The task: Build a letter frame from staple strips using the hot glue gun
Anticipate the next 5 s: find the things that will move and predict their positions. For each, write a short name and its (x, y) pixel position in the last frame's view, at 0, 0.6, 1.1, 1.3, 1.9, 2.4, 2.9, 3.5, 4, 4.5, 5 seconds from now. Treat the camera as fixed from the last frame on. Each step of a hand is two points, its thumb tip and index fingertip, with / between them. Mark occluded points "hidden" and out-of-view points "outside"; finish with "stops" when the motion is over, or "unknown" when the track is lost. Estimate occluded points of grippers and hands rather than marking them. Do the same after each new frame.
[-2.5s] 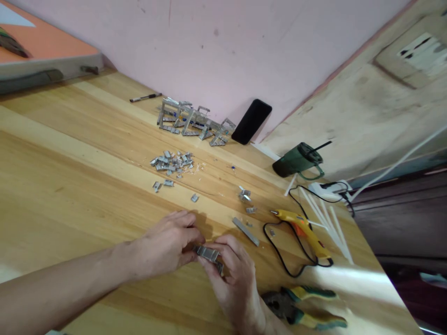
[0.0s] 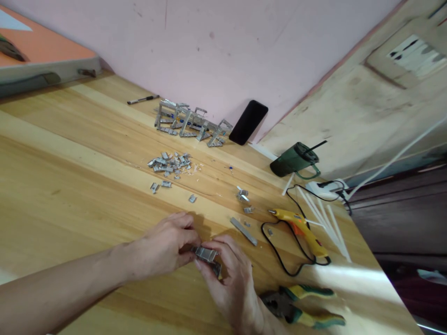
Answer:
long grey staple strip: hidden hidden hidden hidden hidden hidden hidden hidden hidden (242, 257) (236, 250)
left hand: (193, 250)/(194, 253) (195, 253)/(200, 250) (192, 254)/(199, 250) (191, 252)/(199, 249) (195, 250)/(198, 253) (196, 250)/(198, 253) (198, 252)/(199, 253) (190, 254)/(199, 241) (184, 244)/(192, 234) (186, 222)/(167, 238) (187, 231)/(190, 219)
right hand: (200, 256)/(201, 250) (201, 256)/(202, 250) (202, 258)/(203, 249) (202, 258)/(204, 248) (203, 256)/(204, 251) (202, 255)/(202, 252) (204, 257)/(204, 251) (205, 260)/(206, 246) (220, 263)/(218, 247) (264, 231)/(268, 255) (244, 252)/(245, 257)

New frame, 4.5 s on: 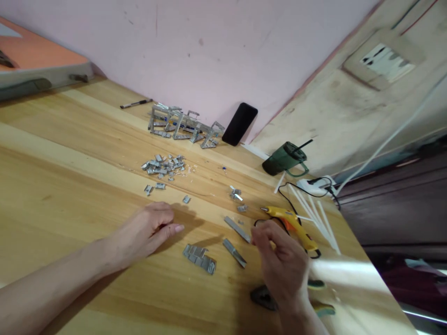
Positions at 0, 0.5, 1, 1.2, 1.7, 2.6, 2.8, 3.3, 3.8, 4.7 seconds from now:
long grey staple strip: (235, 253) (231, 248) (232, 238) (232, 237) (235, 230) (234, 233) stops
left hand: (180, 222)/(162, 238) (181, 231)/(184, 219) (180, 229)/(182, 222) (179, 231)/(182, 224) (179, 231)/(182, 227) (180, 232)/(183, 230) (181, 233)/(184, 230) (176, 247)/(186, 236) (175, 251)/(187, 241) (184, 258)/(188, 246)
right hand: (254, 226)/(259, 249) (239, 250)/(240, 254) (238, 243)/(238, 245) (236, 242)/(236, 243) (238, 236)/(238, 237) (237, 238)/(235, 235) (238, 238)/(236, 235) (228, 245)/(226, 243) (212, 267)/(213, 260) (211, 263)/(210, 257)

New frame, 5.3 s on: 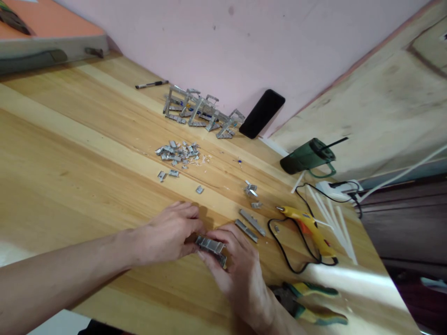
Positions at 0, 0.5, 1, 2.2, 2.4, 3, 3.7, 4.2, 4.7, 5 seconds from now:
right hand: (203, 246)/(207, 239) (203, 243)/(206, 242) (204, 241)/(206, 242) (204, 241)/(204, 243) (203, 242)/(205, 242) (203, 246)/(203, 240) (211, 250)/(211, 241) (208, 255)/(209, 245) (210, 251)/(211, 247) (212, 249)/(212, 246)

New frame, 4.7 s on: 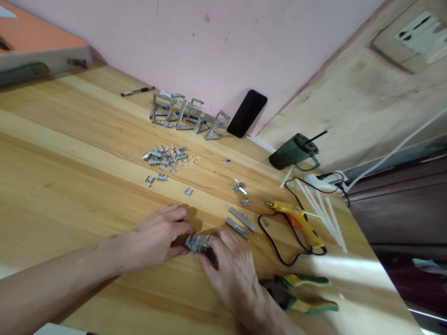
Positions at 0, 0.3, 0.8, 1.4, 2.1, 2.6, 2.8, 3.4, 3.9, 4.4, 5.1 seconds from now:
short glued block of staple segments: (200, 244) (202, 243) (200, 240) (200, 240) (209, 245) stops
left hand: (185, 245)/(192, 240) (184, 245)/(192, 238) (182, 238)/(190, 235) (176, 236)/(187, 226) (171, 206)/(165, 215) (170, 206)/(158, 220) (170, 207)/(162, 218) (170, 206)/(167, 211) (176, 202)/(174, 202) (178, 172)/(179, 172) (179, 167)/(179, 170)
right hand: (202, 251)/(202, 248) (203, 249)/(203, 246) (202, 244)/(204, 244) (203, 244)/(208, 241) (271, 233)/(270, 243) (267, 240)/(266, 258) (260, 238)/(257, 249) (254, 238)/(249, 244) stops

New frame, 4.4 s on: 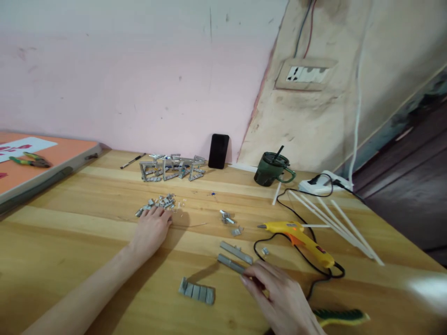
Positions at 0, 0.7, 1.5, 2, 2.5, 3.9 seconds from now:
left hand: (168, 219)/(170, 219) (168, 214)/(171, 217) (166, 242)/(172, 241) (172, 289)/(182, 276) (176, 288)/(180, 287) (174, 285)/(180, 278)
right hand: (245, 272)/(246, 281) (245, 272)/(246, 283) (244, 282)/(244, 293) (237, 289)/(246, 308) (237, 291)/(241, 303) (246, 280)/(251, 291)

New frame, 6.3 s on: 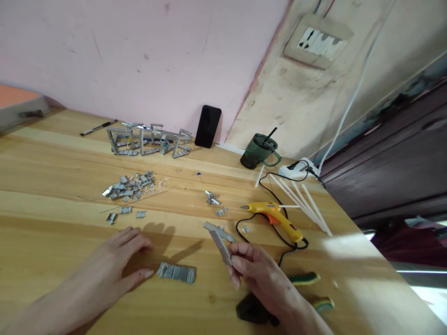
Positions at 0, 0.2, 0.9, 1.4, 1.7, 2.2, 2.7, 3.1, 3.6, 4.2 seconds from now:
long grey staple strip: (221, 247) (219, 247) (209, 247) (207, 252) stops
left hand: (148, 264)/(151, 254) (148, 265)/(151, 253) (153, 263)/(152, 251) (149, 265)/(149, 248) (150, 264)/(149, 247) (150, 262)/(151, 249) (150, 252)/(133, 273) (148, 254)/(140, 265) (148, 256)/(146, 257) (148, 257)/(146, 258)
right hand: (231, 259)/(227, 263) (225, 255)/(227, 267) (225, 256)/(217, 260) (220, 260)/(219, 255) (219, 258)/(219, 260) stops

